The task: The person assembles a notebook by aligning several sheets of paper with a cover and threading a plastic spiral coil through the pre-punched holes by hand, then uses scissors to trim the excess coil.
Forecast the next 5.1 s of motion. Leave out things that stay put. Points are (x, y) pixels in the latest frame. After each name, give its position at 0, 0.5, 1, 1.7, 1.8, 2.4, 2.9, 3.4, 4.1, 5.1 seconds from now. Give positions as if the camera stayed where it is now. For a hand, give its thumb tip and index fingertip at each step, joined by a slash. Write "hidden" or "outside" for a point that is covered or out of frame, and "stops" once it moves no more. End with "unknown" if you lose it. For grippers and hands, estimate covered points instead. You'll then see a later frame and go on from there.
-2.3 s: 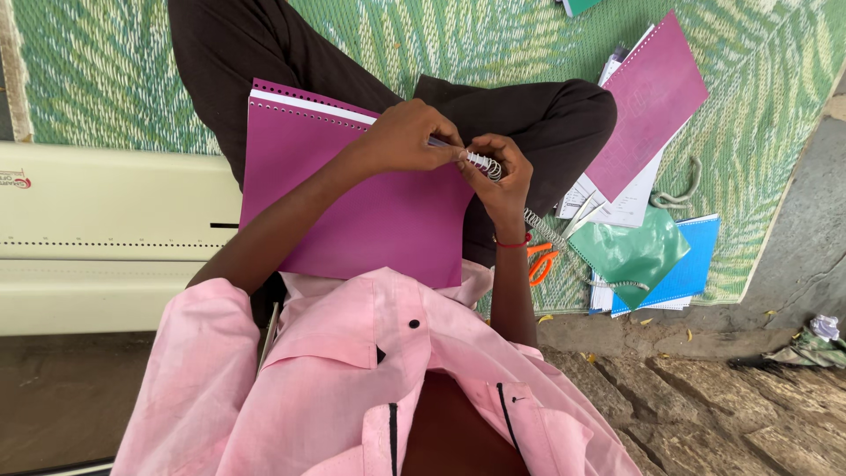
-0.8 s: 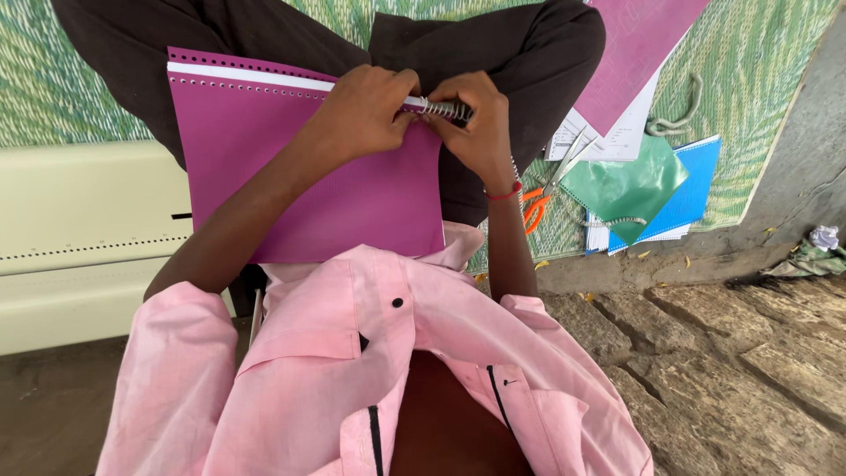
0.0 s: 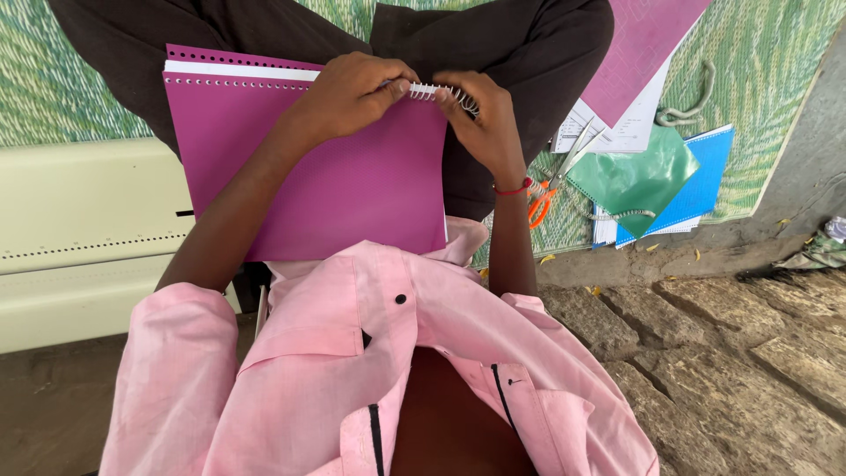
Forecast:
purple-covered punched notebook: (315, 159) (314, 157) (315, 157) (315, 156) (316, 157) (316, 157) (320, 156) (350, 151) stops
white plastic spiral coil: (465, 102) (466, 101) (465, 100) (465, 105) (464, 104) (463, 102) (469, 106) (501, 91) (480, 100) (451, 92)
left hand: (409, 90)/(413, 84) (413, 99)/(412, 78) (418, 104)/(416, 73) (413, 96)/(413, 83) (414, 102)/(414, 83) (413, 110)/(414, 79) (410, 112)/(404, 86) (429, 100)/(432, 79) (424, 113)/(464, 44) (420, 106)/(417, 88)
right hand: (437, 98)/(440, 79) (435, 93)/(437, 80) (435, 96)/(436, 80) (433, 94)/(435, 81) (432, 94)/(436, 82) (432, 98)/(434, 82) (434, 105)/(442, 91) (463, 84)/(469, 69) (450, 101)/(452, 84) (453, 97)/(457, 83)

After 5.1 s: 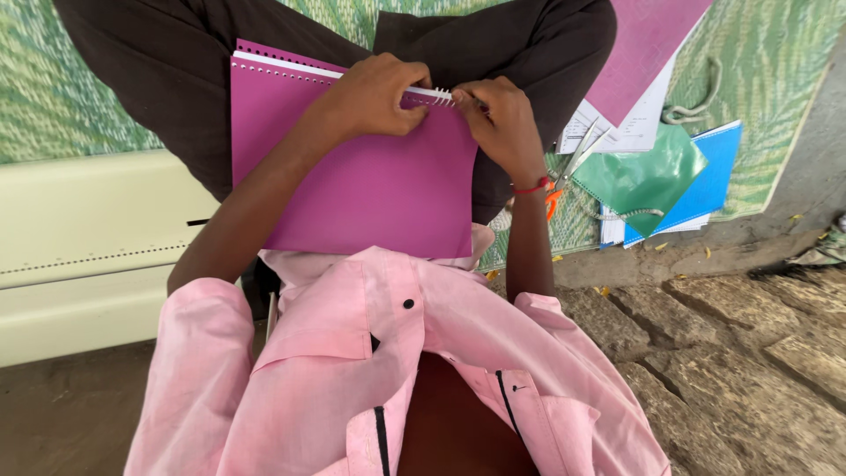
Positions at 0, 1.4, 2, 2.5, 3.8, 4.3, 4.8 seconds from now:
purple-covered punched notebook: (354, 161) (393, 155) (364, 157) (308, 159) stops
white plastic spiral coil: (449, 98) (502, 100) (498, 96) (423, 82) (432, 76) (409, 77) (434, 79)
left hand: (419, 114)/(416, 96) (457, 103)/(455, 95) (445, 107)/(440, 89) (368, 97)/(369, 74) (383, 90)/(374, 69) (385, 81)/(367, 81) (385, 87)/(378, 71)
right hand: (452, 104)/(454, 90) (484, 97)/(486, 89) (462, 98)/(460, 82) (389, 89)/(387, 67) (405, 78)/(405, 66) (415, 66)/(411, 68) (409, 78)/(409, 64)

